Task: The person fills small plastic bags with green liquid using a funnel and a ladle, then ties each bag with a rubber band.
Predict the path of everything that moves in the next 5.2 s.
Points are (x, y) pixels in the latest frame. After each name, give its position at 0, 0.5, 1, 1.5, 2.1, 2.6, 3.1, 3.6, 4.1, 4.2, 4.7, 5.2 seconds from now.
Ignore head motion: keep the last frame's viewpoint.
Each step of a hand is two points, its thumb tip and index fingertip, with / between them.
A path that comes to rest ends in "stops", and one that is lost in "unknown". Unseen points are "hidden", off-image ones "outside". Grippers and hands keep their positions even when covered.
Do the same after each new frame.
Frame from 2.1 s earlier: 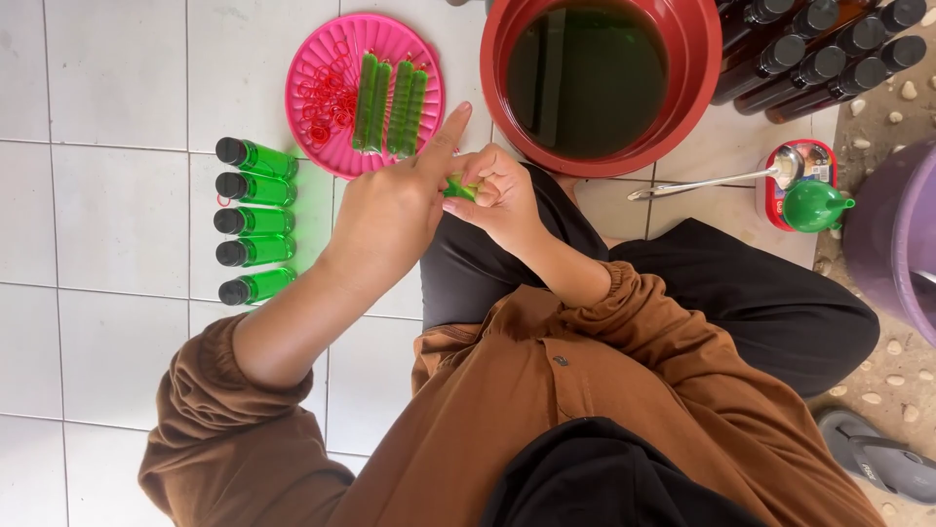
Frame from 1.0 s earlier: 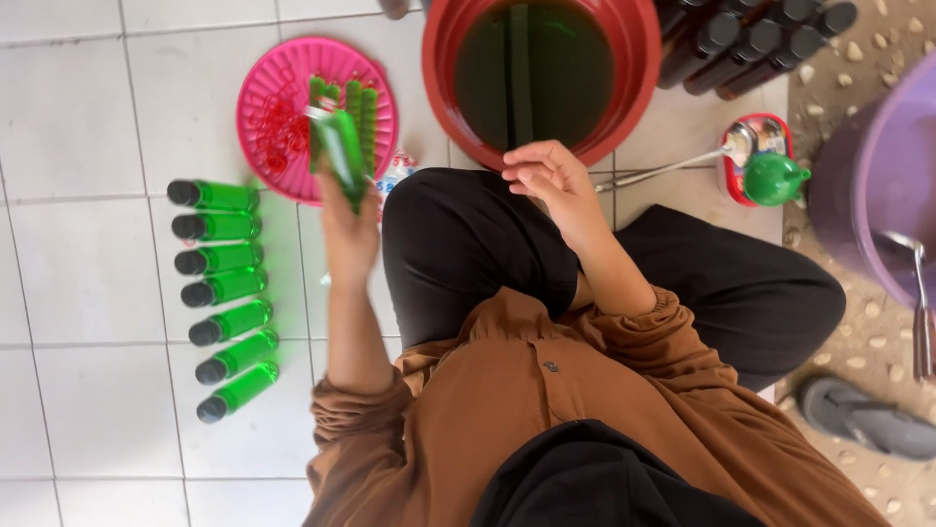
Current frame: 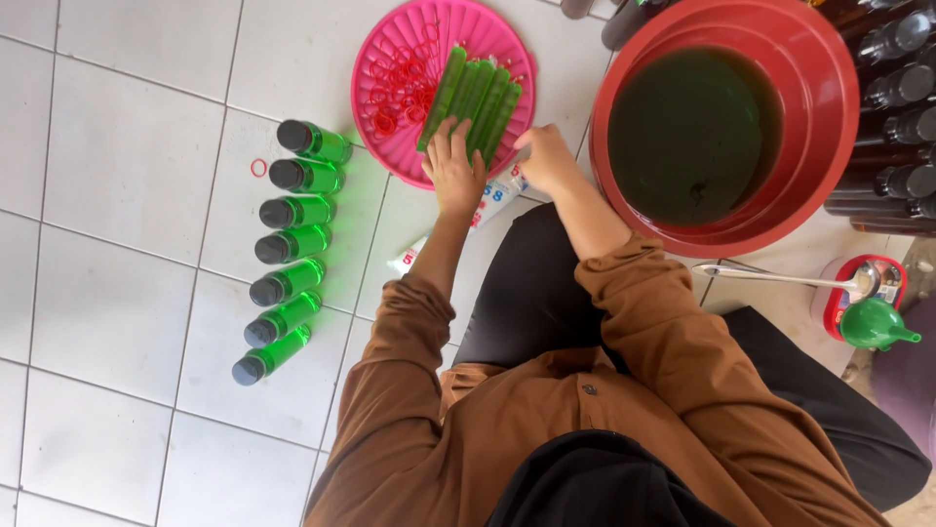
narrow clear plastic bag: hidden hidden hidden hidden (537, 150) (614, 158) (836, 273) (774, 304) (752, 347) (755, 349) (857, 354) (848, 357)
green funnel: (873, 324) (873, 324) (873, 324) (873, 324) (873, 324) (873, 324) (873, 324) (873, 324) (873, 324) (873, 324) (870, 321) (930, 344)
left hand: (478, 155)/(467, 122) (491, 209)/(495, 189) (497, 210)/(501, 190) (496, 210)/(500, 192) (498, 211)/(501, 191) (499, 197)/(496, 180) (734, 299)/(744, 303) (756, 299)/(741, 286) (777, 360)/(770, 337) (775, 352)/(770, 342) (852, 359)/(848, 355) (852, 360)/(855, 350)
right hand: (519, 163)/(516, 146) (545, 171)/(531, 162) (531, 171)/(527, 165) (539, 168)/(533, 166) (544, 146)/(537, 142) (626, 152)/(639, 138) outside (806, 331)/(860, 320) (755, 343)/(766, 330) (761, 341)/(769, 331) (875, 326)/(909, 312) outside

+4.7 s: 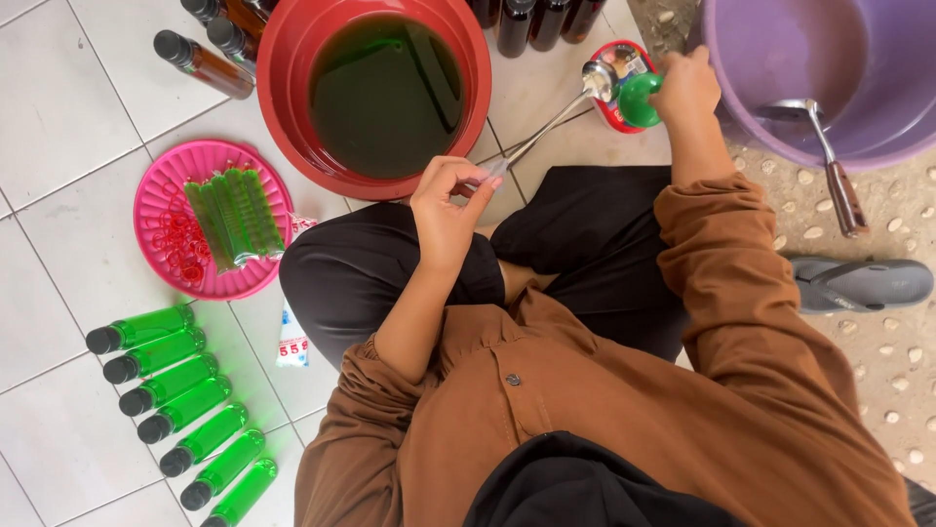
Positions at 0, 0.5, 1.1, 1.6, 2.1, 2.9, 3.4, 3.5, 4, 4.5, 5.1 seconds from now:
narrow clear plastic bag: (493, 171) (492, 178) (458, 213) (445, 238) (461, 253) (477, 230) (386, 198) (377, 194) (329, 151) stops
green funnel: (642, 100) (640, 90) (486, 122) (461, 154) (473, 168) (462, 172) (323, 148) (293, 153) (254, 130) (262, 117) (283, 105)
all-steel ladle: (553, 124) (553, 124) (553, 124) (553, 124) (553, 124) (553, 124) (556, 123) (555, 124) (499, 72) (435, 110) (448, 29)
left hand: (496, 178)/(488, 178) (499, 177)/(487, 170) (467, 208)/(447, 203) (454, 211)/(433, 208) (458, 217)/(439, 210) (460, 205)/(460, 201) (360, 184)/(346, 170) (340, 173)/(322, 160) (304, 147)/(285, 144) (301, 135)/(288, 131) (311, 138)/(303, 138)
right hand: (650, 99)/(661, 67) (669, 93)/(686, 109) (478, 165)/(504, 104) (459, 190)/(480, 138) (487, 179)/(502, 164) (485, 158)/(481, 124) (551, 136)/(546, 130) (554, 136)/(552, 127) (518, 73)/(501, 90) (441, 104)/(435, 118) (456, 20)/(439, 43)

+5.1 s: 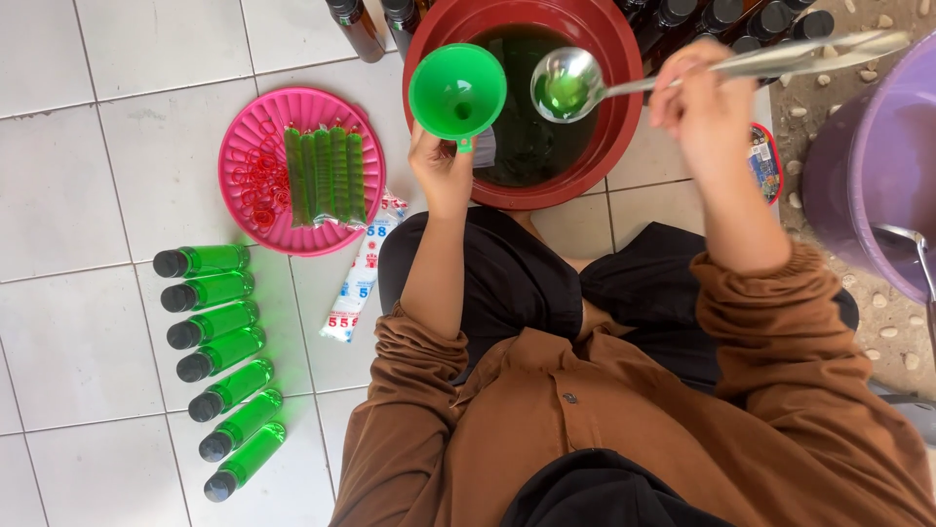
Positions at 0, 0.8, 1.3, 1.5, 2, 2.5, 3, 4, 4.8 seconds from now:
narrow clear plastic bag: (481, 148) (497, 160) (485, 166) (485, 164) (482, 165) (485, 161) (488, 157) (488, 164) hidden
green funnel: (458, 92) (480, 104) (472, 96) (473, 96) (470, 97) (476, 97) (491, 100) (482, 99) (482, 99)
all-steel ladle: (680, 78) (548, 172) (674, 87) (600, 132) (611, 134) (705, 39) (617, 116) (628, 119) (665, 105)
left hand: (471, 132)/(468, 130) (482, 134)/(479, 151) (472, 124)/(470, 120) (476, 125)/(470, 121) (472, 126)/(469, 119) (478, 130)/(471, 120) (490, 134)/(481, 124) stops
right hand: (688, 71)/(662, 88) (589, 178)/(561, 192) (695, 75)/(666, 87) (609, 125)/(596, 138) (616, 126)/(600, 137) outside/(722, 26) (596, 89)/(579, 110) (653, 96)/(625, 124) (663, 93)/(651, 111)

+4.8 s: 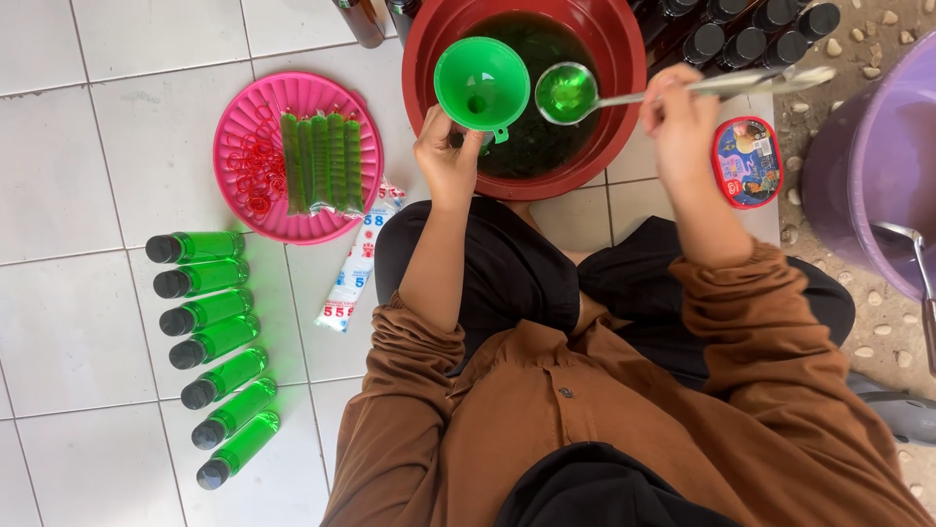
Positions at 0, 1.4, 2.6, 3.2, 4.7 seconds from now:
all-steel ladle: (665, 92) (657, 91) (700, 75) (622, 97) (617, 117)
right hand: (664, 83)/(651, 101) (653, 82)/(642, 136) (701, 56)/(681, 86) (613, 84)/(591, 112) (616, 115)/(593, 132)

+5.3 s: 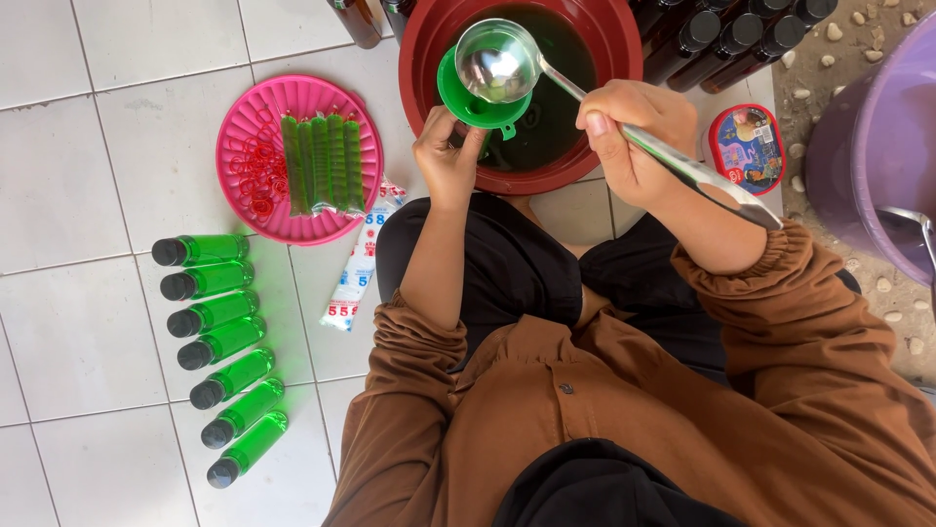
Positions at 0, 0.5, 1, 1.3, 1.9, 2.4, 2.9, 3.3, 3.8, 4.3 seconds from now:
narrow clear plastic bag: hidden hidden (483, 139) (478, 141) (548, 122) (561, 120) (531, 116) (531, 109) (511, 120) (519, 115)
green funnel: (481, 91) (469, 83) (444, 82) (427, 88) (480, 40) (551, 28) (527, 25) (570, 1) (550, 105) (566, 133)
all-steel ladle: (598, 108) (690, 70) (600, 194) (653, 175) (697, 177) (705, 173) stops
left hand: (485, 118)/(478, 118) (470, 119)/(468, 106) (462, 119)/(458, 103) (451, 126)/(445, 111) (515, 91)/(521, 84) (567, 83)/(566, 78) (534, 81)/(526, 70) (532, 90)/(503, 72) (509, 100)/(487, 94) (509, 101)/(506, 86)
right hand: (600, 109)/(583, 123) (719, 81)/(686, 92) (593, 213)/(606, 218) (642, 190)/(641, 194) (678, 197)/(678, 186) (567, 95)/outside (527, 70)/outside (546, 58)/outside (562, 133)/(571, 70) (579, 156)/(590, 107)

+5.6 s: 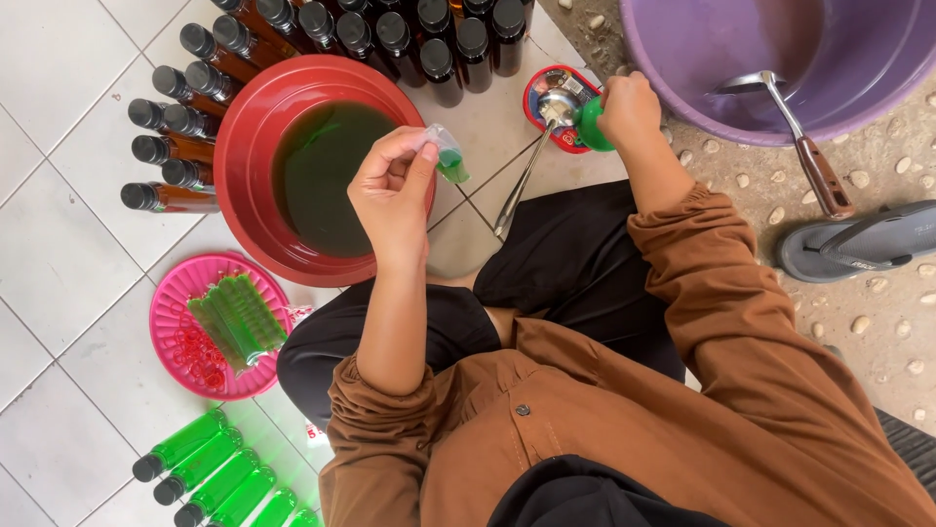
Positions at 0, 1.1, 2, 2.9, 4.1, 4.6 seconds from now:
narrow clear plastic bag: (446, 157) (320, 273) (110, 517) (175, 463) (52, 512) (133, 526)
red rubber band: hidden hidden hidden (226, 345) (76, 447) (86, 467)
left hand: (433, 148)/(427, 139) (302, 254)/(288, 252) (113, 512)/(101, 491) (175, 454)/(170, 457) (56, 504)/(47, 505) (117, 517)/(113, 510)
right hand: (612, 112)/(605, 110) (301, 238)/(305, 241) (69, 523)/(74, 512) (239, 351)/(235, 352) (82, 445)/(73, 440) (104, 440)/(101, 424)

